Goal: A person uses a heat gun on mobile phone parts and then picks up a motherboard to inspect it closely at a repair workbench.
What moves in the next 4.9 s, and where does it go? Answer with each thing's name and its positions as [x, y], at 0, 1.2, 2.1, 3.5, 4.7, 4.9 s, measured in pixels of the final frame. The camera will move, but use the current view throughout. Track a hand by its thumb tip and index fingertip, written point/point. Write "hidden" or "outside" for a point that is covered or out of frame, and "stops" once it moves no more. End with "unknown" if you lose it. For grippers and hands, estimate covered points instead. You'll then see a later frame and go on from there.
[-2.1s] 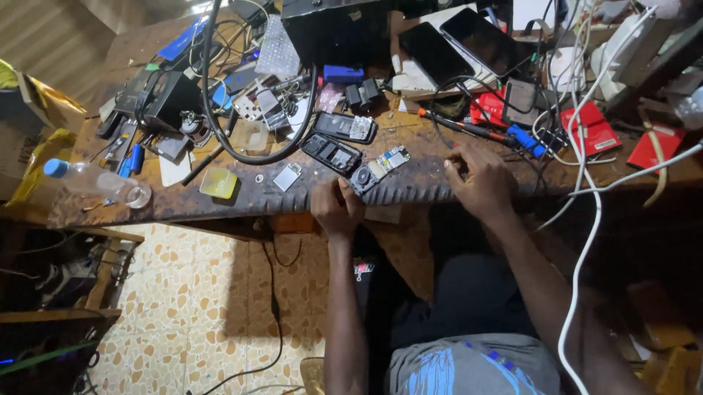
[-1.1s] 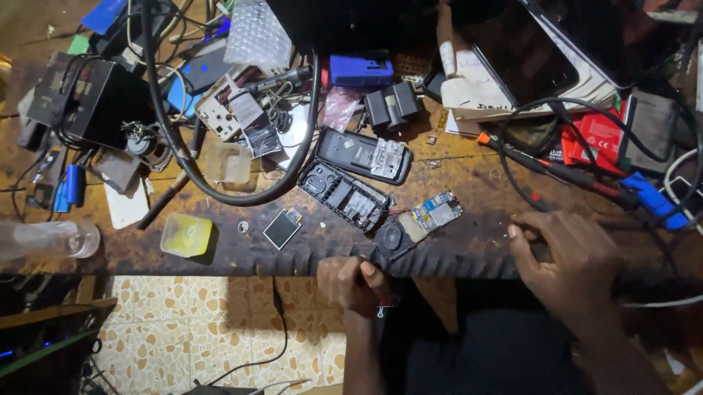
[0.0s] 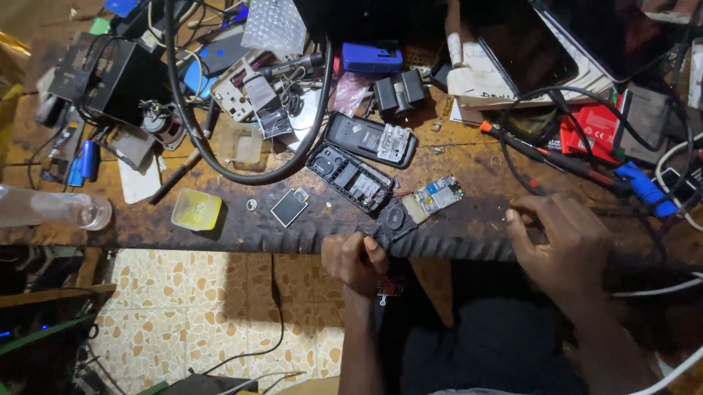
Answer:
left hand: [365, 240]/[366, 242] [366, 243]/[366, 241] [367, 242]/[367, 240] [389, 255]/[376, 243] [379, 248]/[377, 244] [380, 249]/[379, 245]
right hand: [515, 209]/[516, 207] [516, 214]/[517, 210] [515, 208]/[513, 208] [517, 228]/[524, 222] stops

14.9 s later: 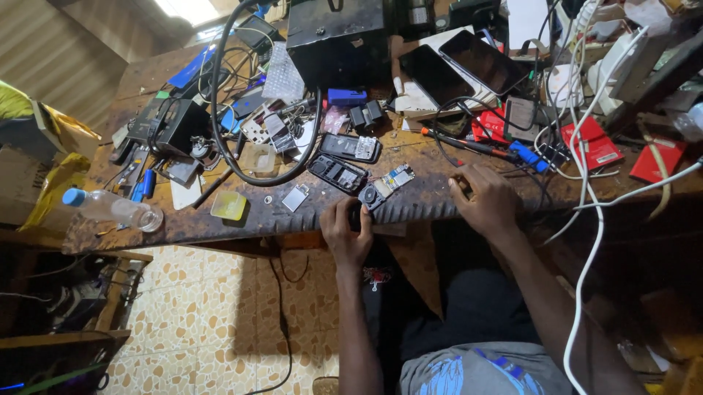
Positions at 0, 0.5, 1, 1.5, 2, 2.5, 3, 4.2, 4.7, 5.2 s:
left hand: [363, 206]/[358, 199] [365, 206]/[357, 200] [362, 205]/[356, 200] [363, 208]/[360, 204] [359, 205]/[359, 206] [362, 223]/[358, 215] [375, 240]/[359, 221] [358, 194]/[360, 190] [360, 191]/[360, 189] [366, 195]/[364, 192]
right hand: [451, 179]/[454, 176] [449, 179]/[452, 176] [449, 179]/[452, 176] [453, 181]/[454, 176] [456, 180]/[460, 179] [454, 180]/[459, 178] [454, 182]/[456, 179] [432, 177]/[431, 169] [431, 174]/[428, 170] [432, 176]/[432, 175]

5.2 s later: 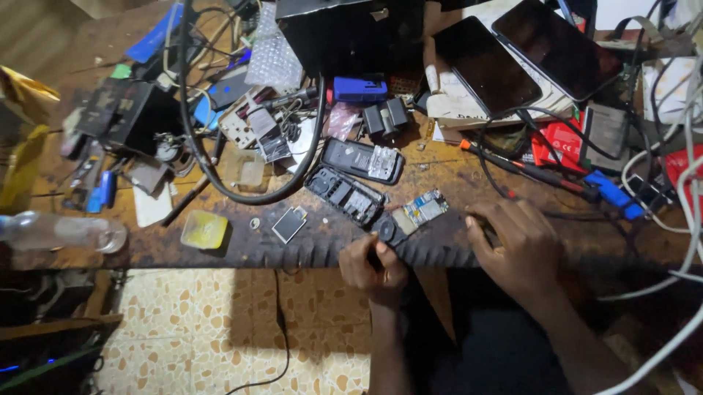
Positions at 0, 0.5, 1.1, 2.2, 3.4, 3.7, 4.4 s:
right hand: [471, 217]/[471, 215] [462, 228]/[470, 221] [473, 230]/[483, 212] [488, 217]/[488, 212] [481, 223]/[473, 223] [494, 219]/[487, 205] [482, 222]/[488, 208]

